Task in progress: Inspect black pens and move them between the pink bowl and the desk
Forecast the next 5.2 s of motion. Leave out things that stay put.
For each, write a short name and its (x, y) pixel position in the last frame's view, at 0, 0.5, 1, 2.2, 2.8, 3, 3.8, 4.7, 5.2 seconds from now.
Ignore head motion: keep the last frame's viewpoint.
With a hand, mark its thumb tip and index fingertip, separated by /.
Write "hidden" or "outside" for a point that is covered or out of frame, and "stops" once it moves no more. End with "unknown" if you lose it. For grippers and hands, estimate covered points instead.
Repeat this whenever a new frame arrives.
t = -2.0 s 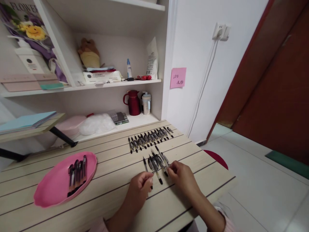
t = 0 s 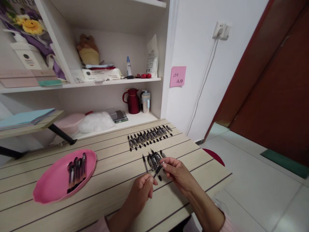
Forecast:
black pen: (155, 173) (156, 174) (156, 173) (156, 174) (155, 173) (152, 171) (152, 167) (152, 169) (88, 155)
clear pen cap with black clip: hidden hidden hidden hidden (163, 155) (163, 155) (163, 150) (156, 160) (93, 145)
left hand: (154, 178)/(156, 185) (154, 179)/(157, 186) (154, 178)/(157, 186) (154, 178)/(156, 185) (153, 179)/(155, 186) (151, 176)/(154, 183) (149, 174)/(152, 181) (149, 175)/(152, 181) (90, 159)/(91, 159)
right hand: (162, 165)/(161, 163) (163, 165)/(161, 164) (162, 167)/(161, 164) (161, 167)/(161, 166) (162, 165)/(161, 165) (165, 152)/(166, 151) (162, 151)/(162, 147) (154, 164)/(154, 162) (176, 166)/(176, 168)

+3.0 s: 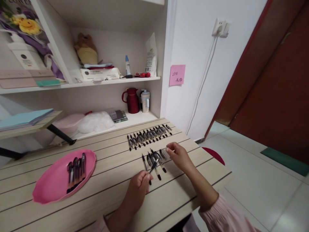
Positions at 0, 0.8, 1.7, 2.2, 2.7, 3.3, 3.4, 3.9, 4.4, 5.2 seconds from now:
black pen: (151, 170) (151, 166) (152, 168) (88, 155) (67, 171) (70, 174) stops
black pen: (160, 163) (160, 163) (160, 163) (160, 163) (160, 163) (159, 162) (158, 160) (137, 157) (141, 159) (144, 156)
clear pen cap with black clip: (163, 154) (162, 149) (156, 160) (92, 145) hidden hidden hidden hidden hidden hidden
left hand: (150, 176)/(153, 182) (148, 174)/(151, 181) (148, 174)/(151, 180) (89, 159)/(90, 159) (78, 162)/(74, 165) (109, 162)/(109, 159) (117, 161)/(117, 159) (140, 151)/(142, 155) (144, 155)/(146, 159) (146, 156)/(147, 161)
right hand: (165, 152)/(165, 150) (161, 151)/(161, 146) (153, 163)/(153, 161) (175, 166)/(175, 167) (173, 165)/(173, 168) (166, 169)/(167, 172) (165, 167)/(166, 172) (165, 158)/(165, 156) (168, 160)/(164, 157) (149, 142)/(149, 140)

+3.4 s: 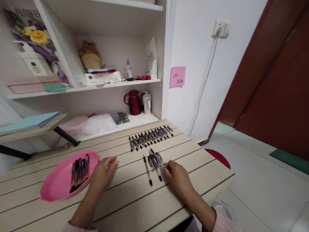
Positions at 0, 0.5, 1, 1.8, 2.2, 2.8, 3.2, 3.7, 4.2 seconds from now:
black pen: (159, 161) (138, 158) (143, 160) (145, 156) stops
left hand: (119, 162)/(118, 159) (141, 152)/(143, 156) (145, 156)/(147, 160) (147, 156)/(148, 161) (147, 157)/(149, 161) stops
right hand: (165, 168)/(167, 173) (166, 159)/(166, 157) (169, 161)/(165, 158) (149, 143)/(150, 141) (148, 146)/(149, 142) (148, 147)/(150, 151) (148, 148)/(149, 150) stops

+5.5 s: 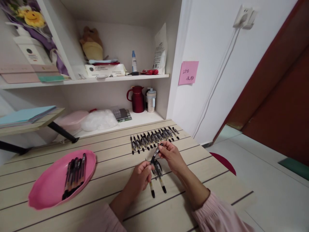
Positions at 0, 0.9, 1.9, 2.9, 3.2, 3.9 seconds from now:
black pen: (151, 162) (151, 163) (69, 172) (66, 179) stops
black pen: (160, 178) (160, 178) (160, 178) (158, 173) (157, 171) (140, 158)
clear pen cap with black clip: (158, 150) (154, 154) (71, 165) hidden hidden hidden
left hand: (153, 166)/(154, 170) (151, 169)/(151, 170) (75, 173)/(75, 176) (163, 184)/(162, 174) (159, 181)/(159, 173) (141, 165)/(140, 162)
right hand: (159, 147)/(159, 145) (151, 155)/(151, 155) (158, 160)/(160, 163) (161, 159)/(160, 161) (163, 159)/(161, 160) (167, 171)/(163, 164)

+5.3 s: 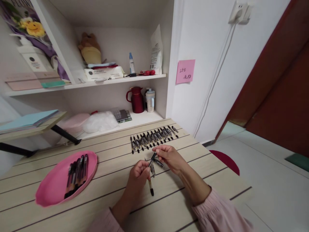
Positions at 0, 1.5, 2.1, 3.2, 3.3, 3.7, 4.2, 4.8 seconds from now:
black pen: (149, 164) (149, 165) (146, 162) (149, 163) (149, 163) (130, 151) (71, 172) (69, 178)
clear pen cap with black clip: (159, 163) (159, 163) (157, 161) (153, 154) (153, 154) (134, 143) (71, 166) hidden
left hand: (151, 169)/(150, 169) (153, 168)/(151, 169) (148, 166)/(147, 166) (149, 169)/(149, 170) (149, 169)/(148, 170) (127, 157)/(128, 154) (75, 171)/(69, 181) (132, 167)/(131, 166)
right hand: (155, 151)/(155, 149) (154, 153)/(155, 153) (160, 165)/(158, 159) (150, 155)/(151, 154) (150, 156)/(151, 155) (158, 146)/(155, 147) (155, 148)/(154, 151) (151, 159)/(156, 161)

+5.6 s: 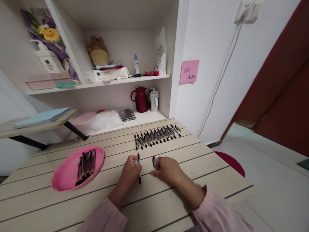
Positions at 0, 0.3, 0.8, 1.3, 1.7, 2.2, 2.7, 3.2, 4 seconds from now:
black pen: (139, 167) (137, 167) (137, 168) (143, 150) stops
left hand: (140, 168)/(138, 159) (139, 168)/(138, 159) (142, 167)/(145, 164) (146, 157)/(147, 157) stops
right hand: (153, 172)/(158, 168) (160, 172)/(160, 171) (151, 144)/(152, 143) (153, 138)/(154, 140) (152, 139)/(153, 142) (150, 142)/(151, 145) (150, 142)/(152, 145) (151, 142)/(149, 143) (150, 144)/(149, 146)

